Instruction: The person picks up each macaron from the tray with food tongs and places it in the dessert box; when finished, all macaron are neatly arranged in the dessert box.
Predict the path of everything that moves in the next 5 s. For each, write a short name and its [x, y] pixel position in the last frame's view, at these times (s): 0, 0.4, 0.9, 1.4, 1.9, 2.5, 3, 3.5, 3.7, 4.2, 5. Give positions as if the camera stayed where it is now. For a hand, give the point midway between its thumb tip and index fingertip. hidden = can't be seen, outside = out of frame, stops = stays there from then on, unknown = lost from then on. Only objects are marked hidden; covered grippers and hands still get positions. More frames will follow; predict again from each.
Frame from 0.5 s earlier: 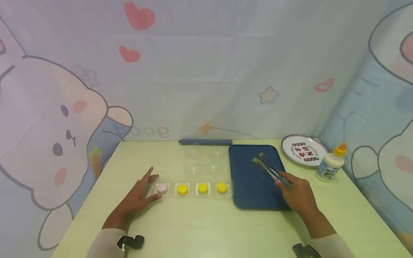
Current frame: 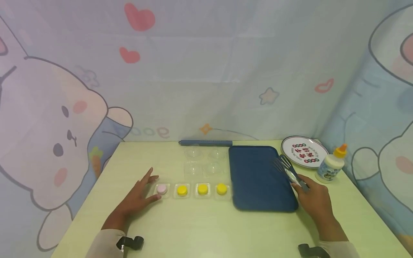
metal food tongs: [303, 186] [309, 187] [312, 188] stops
right hand: [288, 177] [295, 178] [298, 180] [300, 182] [300, 182] [300, 182] [298, 176] [279, 169] [269, 167] [250, 163] [230, 161]

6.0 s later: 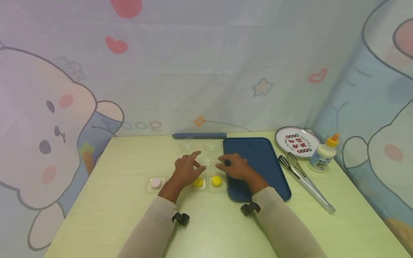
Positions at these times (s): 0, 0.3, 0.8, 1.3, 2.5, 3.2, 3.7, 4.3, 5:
clear plastic dome lid: [209, 161] [209, 161] [210, 161] [210, 161] [212, 161] [216, 166] [219, 169] [218, 175] [217, 179]
left hand: [202, 157] [202, 157] [204, 161] [203, 162] [202, 161] [207, 165] [211, 168] [211, 173] [210, 177]
right hand: [215, 160] [214, 161] [213, 160] [214, 160] [217, 160] [222, 163] [224, 167] [222, 173] [222, 177]

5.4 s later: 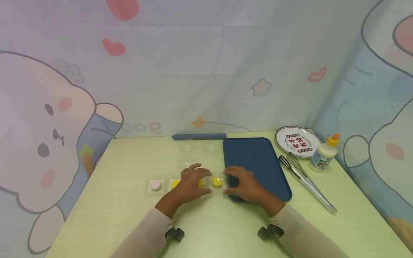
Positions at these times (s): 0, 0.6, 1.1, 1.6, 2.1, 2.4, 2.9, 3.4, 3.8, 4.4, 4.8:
left hand: [210, 180] [211, 179] [211, 179] [211, 180] [206, 177] [204, 174] [189, 163] [183, 161] stops
right hand: [221, 179] [221, 179] [221, 180] [221, 179] [221, 178] [221, 178] [216, 173] [204, 167] [196, 163] [192, 163] [192, 163]

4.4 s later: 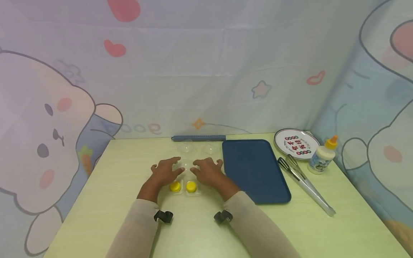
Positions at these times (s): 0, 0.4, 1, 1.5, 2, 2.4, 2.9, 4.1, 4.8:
clear plastic dome lid: [187, 166] [186, 166] [190, 163] [192, 165] [194, 170] [195, 173] [194, 179] [194, 184] [194, 185]
left hand: [182, 162] [181, 161] [182, 157] [185, 159] [187, 168] [188, 172] [189, 178] [190, 182] [187, 181]
right hand: [192, 164] [191, 164] [198, 157] [199, 159] [200, 167] [198, 172] [198, 176] [198, 181] [199, 181]

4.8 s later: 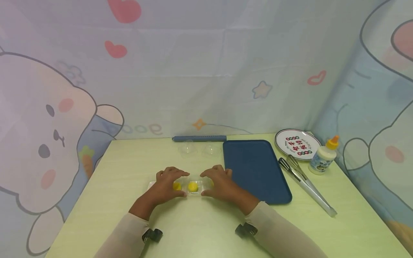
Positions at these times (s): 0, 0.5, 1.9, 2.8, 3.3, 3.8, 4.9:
left hand: [188, 181] [189, 182] [189, 181] [189, 181] [189, 181] [187, 176] [185, 173]
right hand: [200, 181] [200, 182] [200, 181] [200, 181] [200, 181] [201, 177] [211, 155]

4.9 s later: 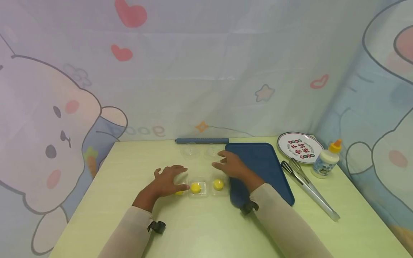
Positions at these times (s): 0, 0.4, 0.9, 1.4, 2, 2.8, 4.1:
clear plastic dome lid: [214, 152] [214, 152] [212, 154] [208, 159] [193, 167] [188, 171] [178, 174]
left hand: [188, 175] [189, 176] [189, 176] [189, 173] [181, 162] [180, 164] [173, 174]
right hand: [214, 157] [214, 155] [212, 157] [209, 160] [199, 169] [197, 171] [186, 172]

